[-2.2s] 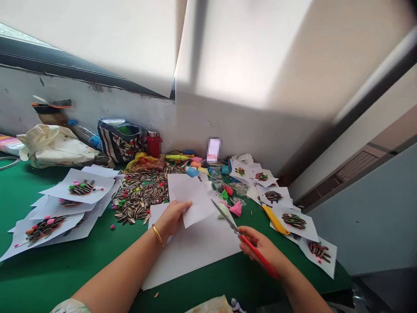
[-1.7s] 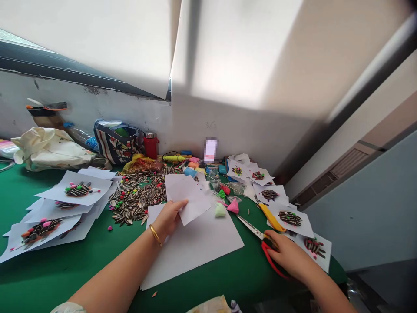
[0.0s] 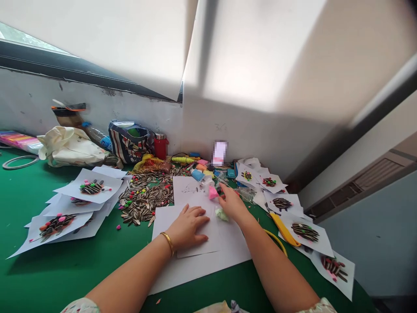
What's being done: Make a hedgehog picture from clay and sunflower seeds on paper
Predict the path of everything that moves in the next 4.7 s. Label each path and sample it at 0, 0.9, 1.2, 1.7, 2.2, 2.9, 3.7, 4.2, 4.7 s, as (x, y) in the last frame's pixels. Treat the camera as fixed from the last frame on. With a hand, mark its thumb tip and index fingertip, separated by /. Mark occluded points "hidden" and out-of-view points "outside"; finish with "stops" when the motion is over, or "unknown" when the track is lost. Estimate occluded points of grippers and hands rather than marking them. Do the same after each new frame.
small white paper piece: (201, 237) (208, 235) (212, 234) (221, 235) (223, 229) (203, 223) stops
black pen: hidden hidden hidden (246, 190) (233, 202) (229, 209) (219, 221) (227, 214) (222, 219)
left hand: (206, 240)/(211, 221) (208, 238)/(212, 220) (209, 234)/(213, 218) (206, 263)/(209, 223) (210, 257)/(214, 220) (195, 247)/(201, 213) (196, 241)/(200, 211) stops
right hand: (220, 198)/(220, 187) (246, 202)/(245, 204) (243, 206)/(241, 204) (251, 195)/(244, 188) (234, 196)/(235, 198) (221, 206)/(220, 205) (207, 221)/(206, 222) (216, 212)/(216, 214) (210, 216)/(210, 219)

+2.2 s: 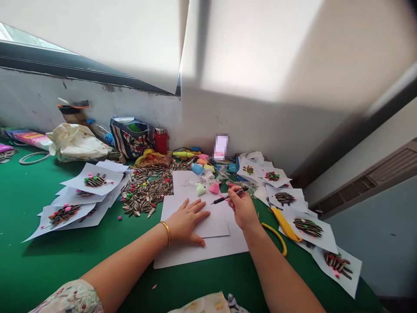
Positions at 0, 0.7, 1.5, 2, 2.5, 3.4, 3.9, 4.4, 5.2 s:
small white paper piece: (210, 221) (189, 215) stops
black pen: (229, 196) (226, 203) (214, 215) (223, 207) (218, 212) (212, 222) stops
left hand: (205, 248)/(211, 213) (191, 239)/(198, 207) (192, 233)/(198, 205) (192, 233)/(198, 205) (192, 234)/(197, 205) (190, 226)/(198, 208) unknown
right hand: (229, 190)/(230, 192) (217, 200)/(217, 199) (203, 214)/(202, 215) (212, 206)/(212, 207) (206, 209)/(206, 212) (201, 222)/(199, 225) (199, 223)/(198, 226) (200, 223)/(198, 226) (202, 218)/(200, 221)

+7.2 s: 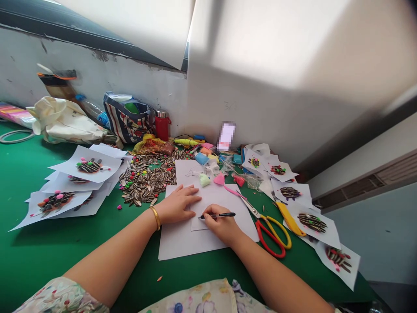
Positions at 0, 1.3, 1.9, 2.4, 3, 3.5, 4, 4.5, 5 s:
black pen: (219, 215) (221, 211) (223, 210) (224, 211) (221, 211) (221, 210) (228, 205) (235, 203) (232, 216)
right hand: (207, 215)/(203, 217) (209, 209)/(207, 210) (213, 208)/(210, 211) (215, 212)/(212, 215) (210, 209)/(206, 210) (210, 207)/(206, 208) (219, 201)/(216, 202) (226, 207)/(224, 210) (220, 213)/(216, 212)

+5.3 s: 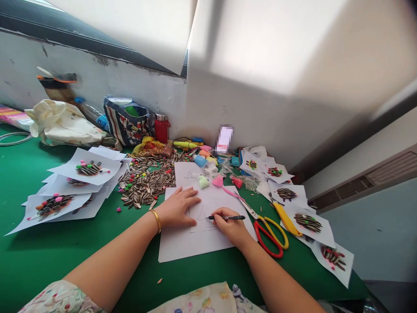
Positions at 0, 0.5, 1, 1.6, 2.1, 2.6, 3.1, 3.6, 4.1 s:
black pen: (227, 217) (231, 215) (238, 211) (239, 212) (238, 212) (238, 212) (238, 211) (240, 211) (230, 219)
right hand: (215, 216)/(212, 217) (221, 214)/(218, 217) (230, 211)/(226, 213) (227, 210)/(226, 213) (226, 210)/(225, 214) (227, 210)/(225, 214) (227, 211)/(225, 215) (227, 210)/(226, 214) (217, 215)/(215, 219)

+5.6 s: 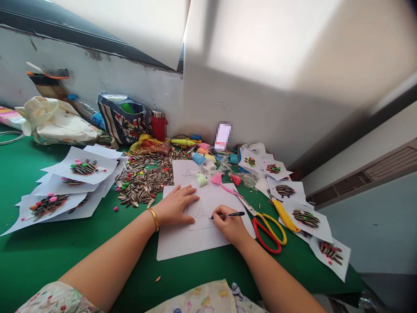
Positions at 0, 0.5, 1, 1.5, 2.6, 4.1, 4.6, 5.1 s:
black pen: (227, 216) (228, 215) (231, 213) (231, 212) (233, 211) (220, 215) stops
right hand: (215, 215)/(213, 218) (216, 214)/(214, 218) (220, 212)/(218, 216) (221, 211)/(219, 215) (222, 211)/(221, 215) (210, 212)/(204, 211) (209, 216)/(202, 217) (209, 216)/(202, 217)

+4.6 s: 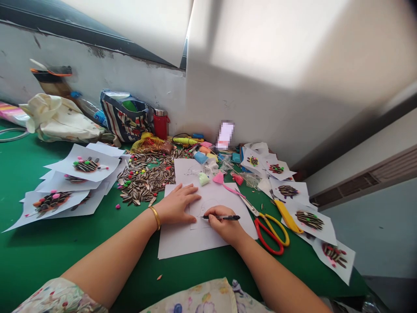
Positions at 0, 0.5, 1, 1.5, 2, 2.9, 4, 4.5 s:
black pen: (222, 217) (221, 217) (230, 208) (227, 205) (221, 208) stops
right hand: (211, 216)/(204, 216) (211, 215)/(204, 216) (219, 204)/(215, 202) (215, 203)/(213, 203) (210, 207)/(208, 207) (212, 205)/(209, 206) stops

